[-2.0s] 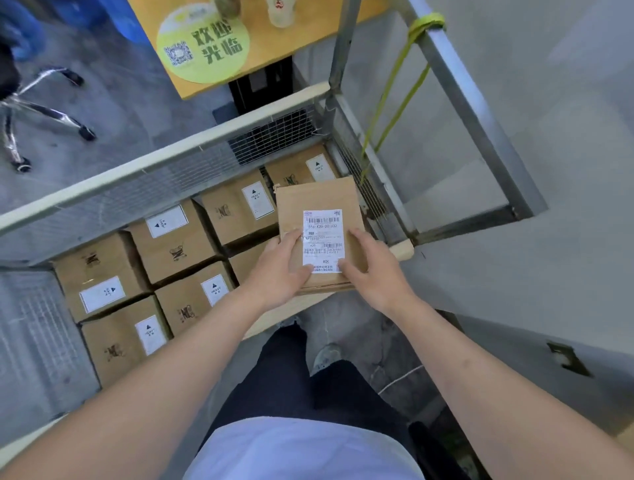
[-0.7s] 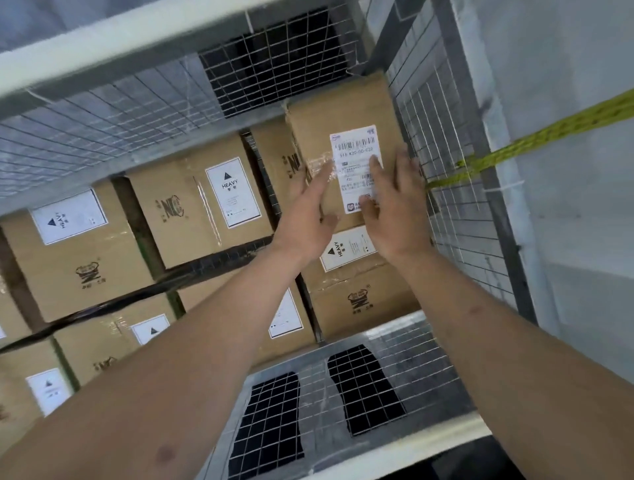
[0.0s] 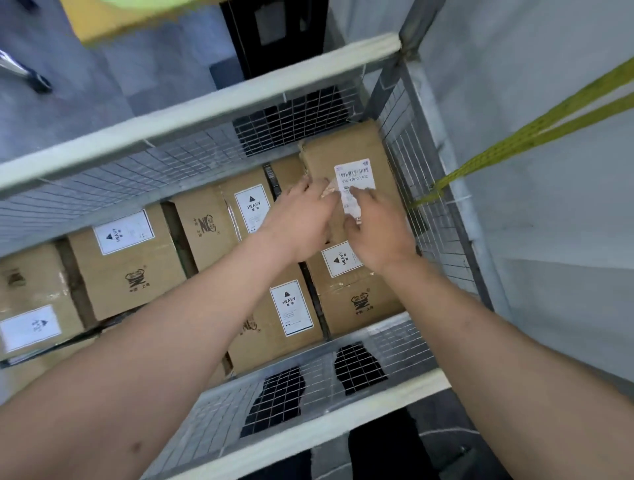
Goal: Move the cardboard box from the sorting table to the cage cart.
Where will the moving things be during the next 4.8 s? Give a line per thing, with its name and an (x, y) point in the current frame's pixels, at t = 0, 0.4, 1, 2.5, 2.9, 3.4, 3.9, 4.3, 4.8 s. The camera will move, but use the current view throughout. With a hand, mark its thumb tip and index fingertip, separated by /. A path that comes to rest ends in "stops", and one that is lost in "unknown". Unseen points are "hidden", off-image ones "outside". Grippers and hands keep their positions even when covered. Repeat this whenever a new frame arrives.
left hand: (323, 227)/(332, 191) (305, 261)/(324, 189) unknown
right hand: (348, 215)/(353, 189) (350, 247)/(367, 205) unknown

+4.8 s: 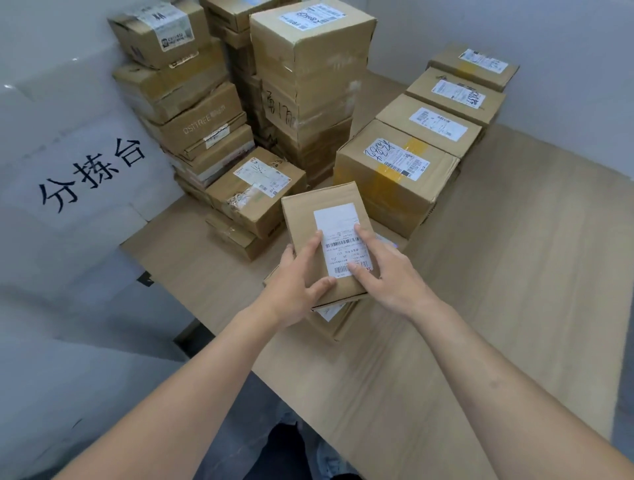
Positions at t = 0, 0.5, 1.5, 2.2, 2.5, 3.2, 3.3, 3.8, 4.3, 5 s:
cardboard box with half-blank white label: (330, 242) (261, 285) outside outside outside outside outside outside outside outside
left hand: (333, 276)/(318, 228) (270, 331)/(236, 281) outside outside outside outside outside outside outside unknown
right hand: (352, 262)/(359, 223) (290, 312)/(290, 257) outside outside outside outside outside outside outside unknown

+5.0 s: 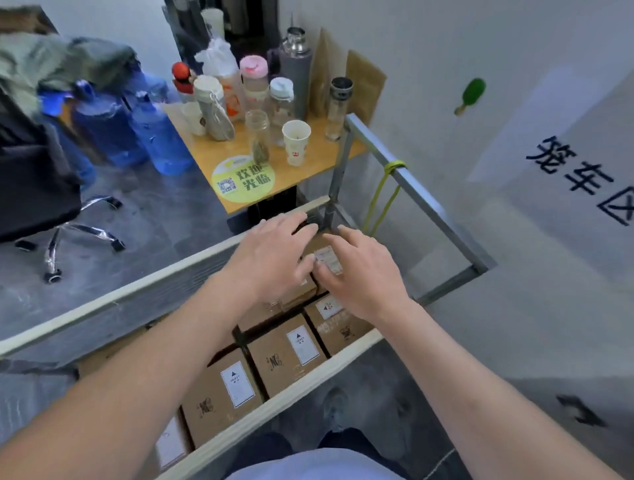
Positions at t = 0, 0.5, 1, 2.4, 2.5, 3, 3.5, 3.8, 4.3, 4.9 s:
left hand: (314, 253)/(316, 220) (406, 316)/(438, 271) outside unknown
right hand: (320, 260)/(330, 244) (416, 325)/(449, 290) outside unknown

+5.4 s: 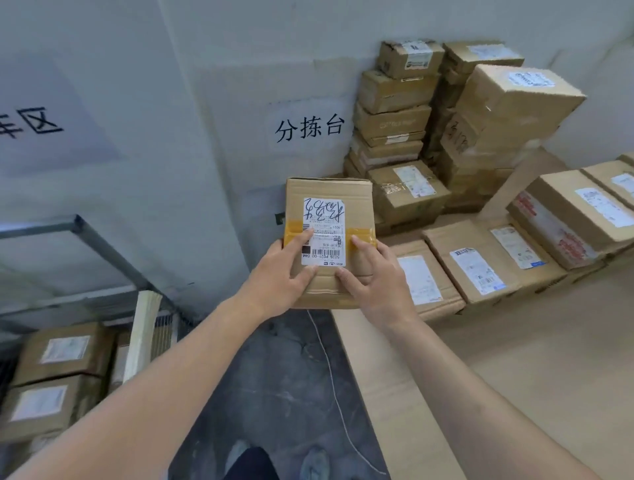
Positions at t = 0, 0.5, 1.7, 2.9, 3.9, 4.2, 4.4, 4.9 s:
cardboard box with yellow tape and handwritten label: (329, 240) (174, 292) outside outside outside stops
left hand: (315, 263)/(310, 224) (163, 323)/(149, 283) outside outside outside outside outside outside
right hand: (338, 267)/(357, 234) (185, 320)/(203, 278) outside (37, 470)/(14, 464) outside outside outside outside

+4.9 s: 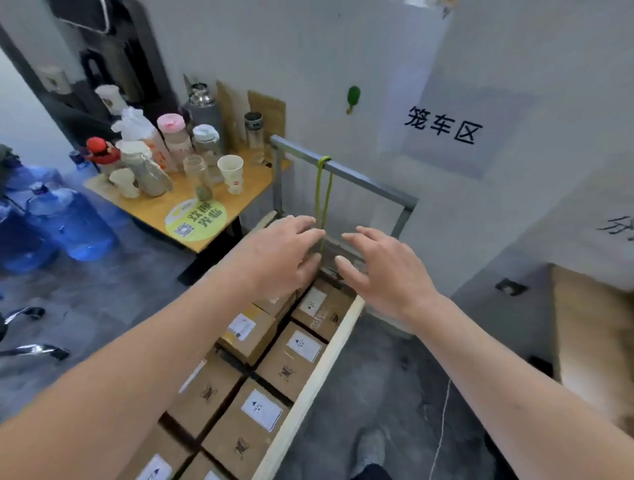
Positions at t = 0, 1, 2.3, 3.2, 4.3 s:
left hand: (320, 251)/(325, 224) outside unknown
right hand: (337, 253)/(343, 232) outside unknown

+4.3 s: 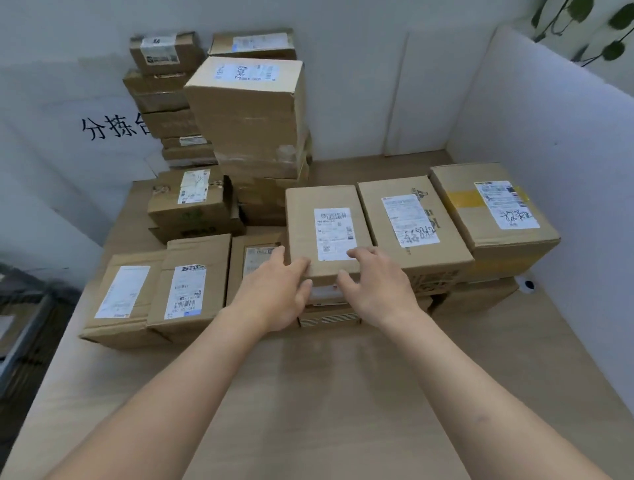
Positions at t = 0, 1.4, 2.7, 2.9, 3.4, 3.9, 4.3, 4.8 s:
cardboard box with red-and-white tape and barcode label: (328, 236) (256, 319) outside outside outside outside outside outside
left hand: (310, 280)/(306, 258) (200, 430)/(188, 345) unknown
right hand: (341, 269)/(350, 250) (229, 425)/(270, 340) unknown

